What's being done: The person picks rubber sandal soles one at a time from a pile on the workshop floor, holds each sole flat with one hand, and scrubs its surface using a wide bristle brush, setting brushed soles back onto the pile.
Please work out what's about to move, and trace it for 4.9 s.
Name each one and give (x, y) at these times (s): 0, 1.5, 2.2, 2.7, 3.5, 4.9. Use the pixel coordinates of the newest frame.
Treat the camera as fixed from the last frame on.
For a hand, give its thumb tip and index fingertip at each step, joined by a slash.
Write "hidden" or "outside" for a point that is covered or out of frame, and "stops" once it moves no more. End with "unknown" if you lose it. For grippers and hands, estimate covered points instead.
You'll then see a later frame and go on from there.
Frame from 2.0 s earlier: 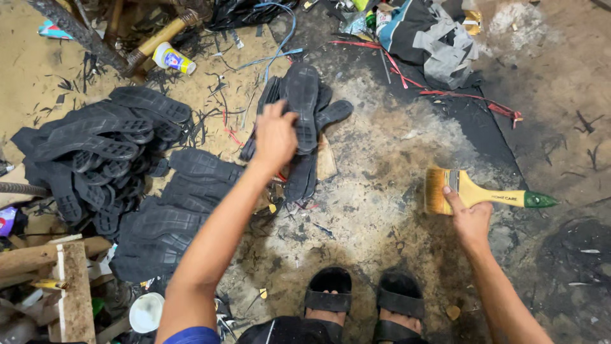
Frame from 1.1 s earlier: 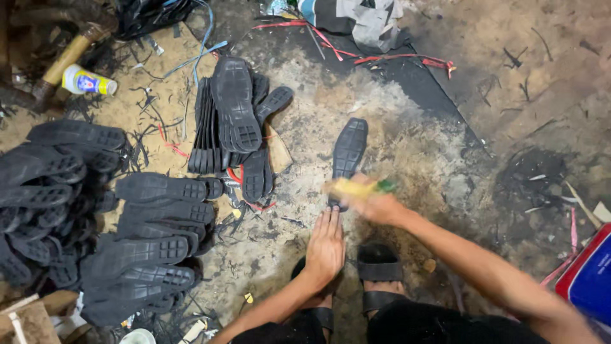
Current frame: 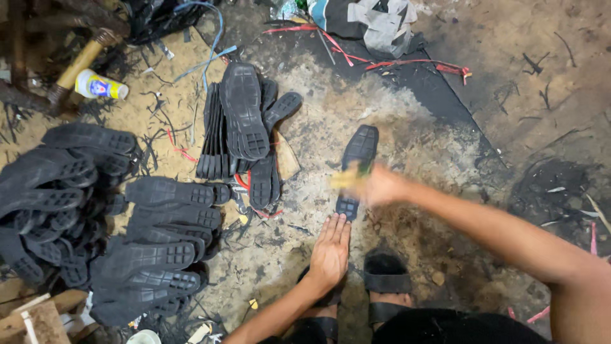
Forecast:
wide bristle brush with yellow and green handle: (349, 179) (383, 126) (407, 112) (448, 119) (490, 144) (375, 176)
black rubber sandal sole: (356, 170) (348, 166) (348, 166) (353, 168) (248, 172) (346, 200)
left hand: (343, 244)/(345, 220) (333, 230)/(339, 203) (336, 233)/(338, 209) (339, 215)/(329, 192) (321, 189)/(333, 162) (327, 224)/(327, 208)
right hand: (348, 181)/(336, 172) (366, 139)/(369, 134) (387, 119)/(386, 115) (426, 113)/(431, 114) (472, 138)/(477, 131) (372, 180)/(370, 169)

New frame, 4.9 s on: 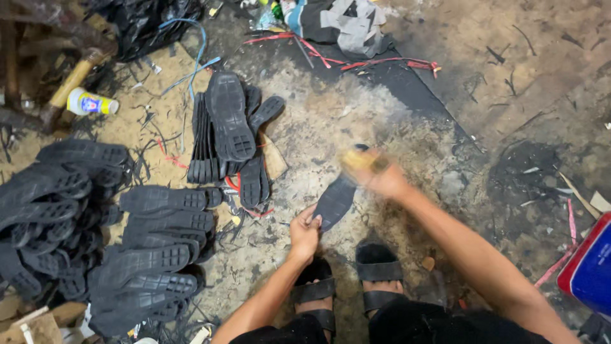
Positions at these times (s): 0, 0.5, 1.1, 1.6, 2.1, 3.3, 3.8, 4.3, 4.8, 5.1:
wide bristle brush with yellow and green handle: (361, 162) (427, 129) (358, 154) (393, 91) (427, 126) (397, 152) (348, 178) (365, 135) (405, 105) (430, 155)
black rubber sandal sole: (339, 193) (353, 158) (354, 154) (354, 152) (309, 155) (174, 201) stops
black rubber sandal sole: (230, 117) (230, 117) (230, 117) (230, 117) (230, 117) (350, 164) (352, 164) (349, 171) (352, 167) (360, 173)
left hand: (322, 215)/(321, 201) (346, 193)/(340, 172) (343, 222)/(345, 203) (355, 205)/(348, 195) (284, 184)/(290, 175) (342, 222)/(340, 199) (342, 235)/(342, 210) (343, 234)/(342, 209) (345, 216)/(343, 206) (369, 150)/(359, 141)
right hand: (359, 166)/(356, 156) (406, 126)/(413, 130) (356, 162)/(356, 153) (377, 99)/(385, 96) (408, 126)/(412, 122) (380, 160)/(384, 159) (352, 169)/(346, 156) (356, 149)/(353, 140) (383, 117)/(385, 116) (407, 151)/(414, 150)

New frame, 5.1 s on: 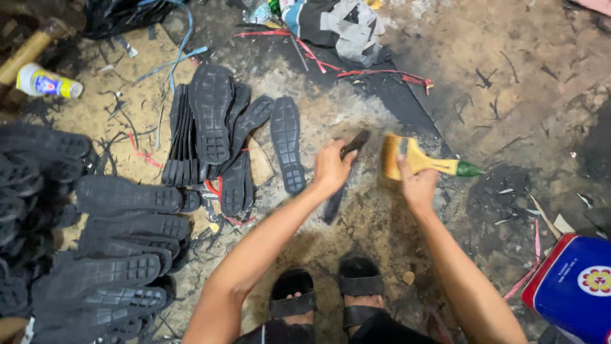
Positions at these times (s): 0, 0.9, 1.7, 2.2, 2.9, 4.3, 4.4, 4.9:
wide bristle brush with yellow and green handle: (420, 161) (356, 158) (410, 155) (458, 145) (458, 141) (419, 148) (395, 165) (343, 182)
black rubber sandal sole: (344, 175) (332, 182) (333, 179) (73, 177) (74, 199) (346, 178) stops
left hand: (357, 151)/(347, 140) (321, 248)/(324, 221) (333, 214)/(316, 195) (213, 208)/(162, 207) (244, 225)/(213, 208) (344, 233)/(338, 209) (338, 249)/(333, 224) (329, 250)/(330, 224)
right hand: (397, 155)/(404, 155) (355, 148)/(352, 133) (392, 151)/(395, 150) (439, 141)/(439, 135) (443, 135)/(446, 128) (398, 144)/(399, 147) (377, 167)/(378, 164) (349, 176)/(351, 161)

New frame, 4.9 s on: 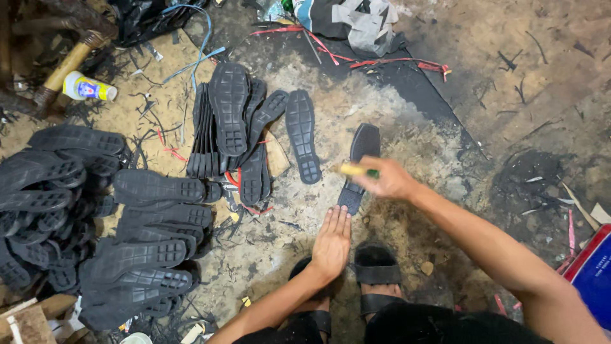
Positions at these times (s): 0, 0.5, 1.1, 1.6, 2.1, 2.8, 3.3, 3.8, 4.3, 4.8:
wide bristle brush with yellow and green handle: (357, 171) (423, 118) (428, 130) (405, 155) (356, 195) (364, 163) (361, 166) (449, 149) (382, 149) (337, 182)
black rubber sandal sole: (360, 166) (361, 166) (185, 158) (154, 191) stops
black rubber sandal sole: (303, 136) (303, 136) (303, 136) (302, 132) (360, 167) (359, 167) (361, 166) (365, 170) (343, 170) (345, 162)
left hand: (345, 238)/(345, 214) (362, 218)/(353, 203) (204, 212)/(210, 198) (322, 178)/(307, 159) (347, 229)/(342, 207) (344, 229)/(343, 208) (338, 229)/(342, 206) (381, 143)/(373, 133) (329, 217)/(323, 189) (329, 224)/(330, 203)
right hand: (363, 165)/(365, 150) (402, 117)/(407, 118) (408, 131)/(410, 127) (388, 159)/(402, 161) (356, 186)/(359, 173) (359, 173)/(352, 162) (359, 170)/(353, 157) (426, 142)/(439, 142) (360, 157)/(364, 149) (333, 189)/(333, 181)

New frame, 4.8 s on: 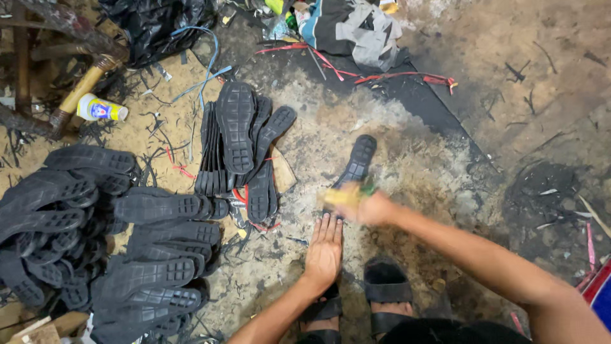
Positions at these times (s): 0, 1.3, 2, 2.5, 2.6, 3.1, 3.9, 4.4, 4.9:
wide bristle brush with yellow and green handle: (344, 197) (455, 148) (347, 176) (415, 152) (422, 152) (348, 209) (376, 144) (403, 134) (417, 161)
black rubber sandal sole: (351, 176) (352, 168) (326, 213) (334, 220) (359, 183) (345, 174) (342, 178) (346, 174) (245, 147)
left hand: (337, 241)/(337, 218) (343, 213)/(352, 191) (315, 235)/(315, 223) (325, 240)/(327, 219) (334, 218)/(341, 194) (337, 242)/(335, 221) (328, 243)/(330, 220) (338, 228)/(325, 208) (239, 205)/(242, 192)
right hand: (340, 205)/(339, 197) (431, 144)/(439, 137) (338, 186)/(343, 179) (394, 151)/(400, 146) (399, 148)/(404, 145) (346, 202)/(347, 186) (360, 161)/(361, 145) (380, 137)/(388, 137) (393, 163)/(396, 155)

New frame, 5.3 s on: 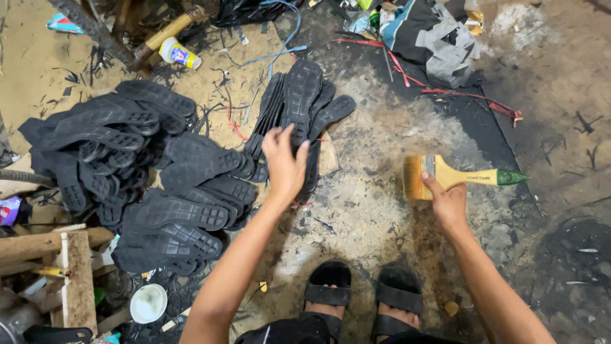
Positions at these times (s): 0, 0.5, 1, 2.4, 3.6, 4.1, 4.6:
wide bristle brush with yellow and green handle: (449, 178) (455, 181) (419, 160) (478, 192) (396, 175) (481, 145) (520, 182)
black rubber sandal sole: (299, 100) (394, 182) (384, 189) (394, 188) (380, 182) (383, 180) (310, 122)
left hand: (305, 147)/(289, 128) (375, 220)/(371, 196) (361, 244)/(366, 220) (413, 177)/(404, 154) (356, 236)/(361, 213) (362, 220)/(358, 203) (310, 127)/(304, 110)
right hand: (425, 175)/(427, 173) (433, 185)/(437, 181) (402, 171)/(409, 159) (455, 180)/(461, 185) (387, 187)/(384, 170) (458, 141)/(459, 148) (499, 168)/(505, 165)

